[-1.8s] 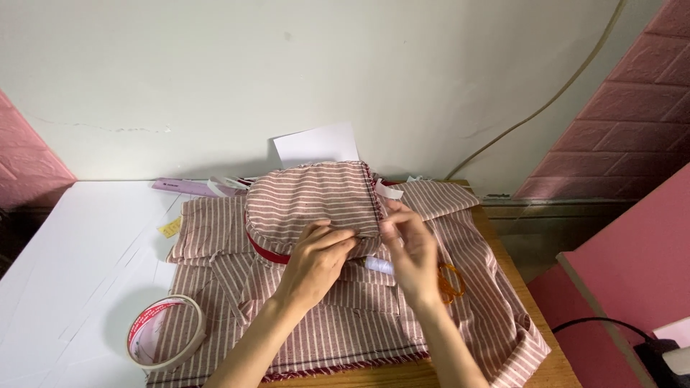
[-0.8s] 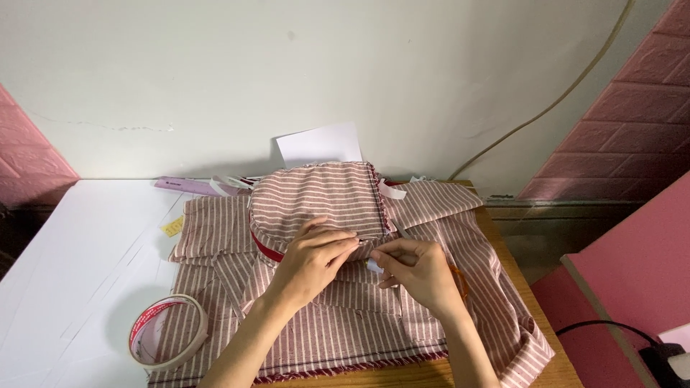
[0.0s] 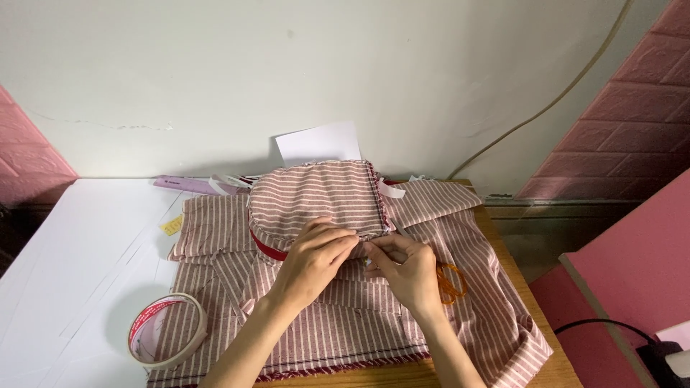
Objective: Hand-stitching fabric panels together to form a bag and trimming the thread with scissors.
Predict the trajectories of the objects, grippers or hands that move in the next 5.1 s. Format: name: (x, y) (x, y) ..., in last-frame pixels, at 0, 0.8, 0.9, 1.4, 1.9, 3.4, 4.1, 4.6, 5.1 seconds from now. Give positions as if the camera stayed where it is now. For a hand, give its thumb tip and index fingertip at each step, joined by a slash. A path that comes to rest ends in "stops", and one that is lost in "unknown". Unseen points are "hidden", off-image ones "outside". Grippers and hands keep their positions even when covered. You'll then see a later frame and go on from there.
sewing needle with thread: (362, 241) (360, 247) (359, 242) (395, 216) (395, 255) (358, 243) (360, 238) (441, 228) (448, 216)
left hand: (348, 244)/(356, 242) (347, 243)/(358, 241) (347, 244)/(359, 244) (342, 244)/(354, 243) (344, 246)/(346, 243) (345, 247)/(345, 237) (342, 249)/(344, 238) (339, 249)/(345, 242) (334, 277)/(325, 253)
right hand: (367, 249)/(369, 246) (362, 255)/(366, 251) (364, 249)/(368, 246) (402, 223)/(391, 217) (401, 260)/(399, 261) (363, 251)/(365, 245) (367, 244)/(379, 227) (454, 225)/(448, 223) (452, 221)/(449, 214)

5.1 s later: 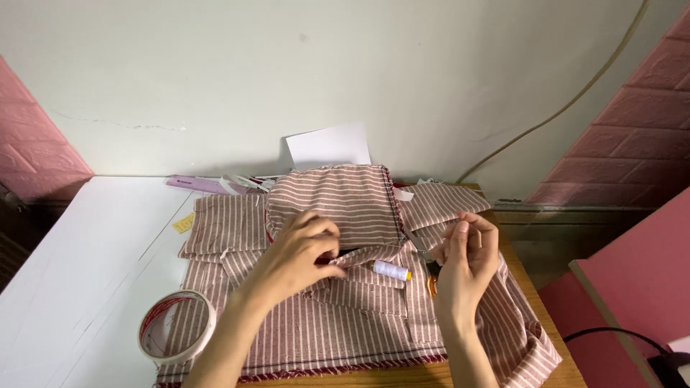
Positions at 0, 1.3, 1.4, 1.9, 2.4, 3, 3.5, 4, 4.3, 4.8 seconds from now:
pink striped fabric bag with red zipper: (334, 213) (331, 212) (331, 213) (332, 209) (333, 211) (324, 203) (331, 208) (334, 208) stops
sewing needle with thread: (458, 220) (371, 237) (371, 236) (371, 238) (380, 233) (442, 223) (375, 245) (363, 242) stops
left hand: (343, 278)/(334, 254) (336, 233)/(342, 226) (335, 234)/(343, 227) (344, 244)/(347, 233) (352, 249)/(356, 238) (336, 232)/(335, 217) (339, 239)/(340, 227) (347, 241)/(348, 228) (349, 242)/(350, 230) (354, 245)/(355, 235)
right hand: (462, 225)/(459, 218) (375, 249)/(377, 244) (374, 249)/(376, 245) (377, 246)/(380, 241) (386, 238)/(395, 228) (441, 231)/(440, 232) (378, 256)/(375, 246) (367, 254)/(370, 246) stops

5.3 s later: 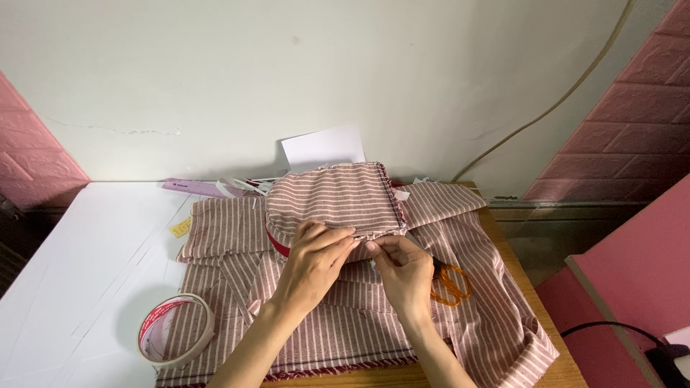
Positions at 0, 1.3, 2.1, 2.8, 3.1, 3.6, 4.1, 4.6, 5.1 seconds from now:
sewing needle with thread: (364, 240) (365, 240) (362, 245) (372, 236) (443, 234) (384, 233) (360, 245) stops
right hand: (368, 246)/(369, 246) (369, 251)/(372, 245) (366, 255)/(370, 250) (378, 243)/(379, 232) (444, 233)/(447, 235) (390, 245)/(385, 236) (366, 257)/(366, 250) (366, 252)/(367, 245) (369, 250)/(370, 243)

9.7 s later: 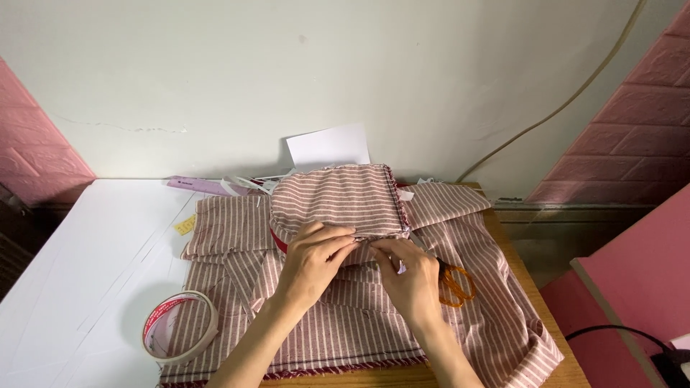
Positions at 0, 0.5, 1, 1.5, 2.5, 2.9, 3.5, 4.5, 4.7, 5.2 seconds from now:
sewing needle with thread: (365, 242) (366, 243) (367, 240) (364, 244) (426, 224) (409, 231) (366, 259) (359, 251) stops
left hand: (351, 246)/(351, 235) (353, 250)/(355, 237) (350, 250)/(357, 244) (355, 254)/(360, 248) (349, 254)/(351, 241) (350, 250)/(351, 228) (352, 253)/(351, 242) stops
right hand: (376, 252)/(375, 243) (375, 248)/(377, 244) (379, 245)/(378, 237) (369, 249)/(373, 239) (428, 226)/(420, 238) (407, 244)/(419, 198) (370, 269)/(370, 268) (365, 263)/(366, 257) (368, 261)/(366, 255) (362, 264)/(362, 258)

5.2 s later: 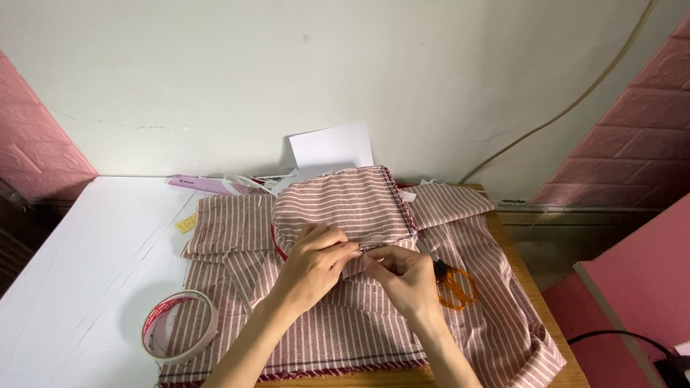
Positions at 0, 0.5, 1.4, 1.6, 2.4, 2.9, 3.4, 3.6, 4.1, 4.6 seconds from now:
sewing needle with thread: (361, 252) (361, 252) (361, 248) (363, 250) (364, 246) (365, 245) (410, 238) (406, 233) (416, 226) (421, 226)
right hand: (364, 265)/(364, 259) (365, 265)/(364, 257) (366, 257)/(367, 251) (365, 257)/(369, 252) (370, 254)/(373, 243) (376, 258)/(371, 248) (416, 241)/(409, 241) (409, 237)/(405, 238) (417, 234)/(406, 217) (424, 231)/(424, 234)

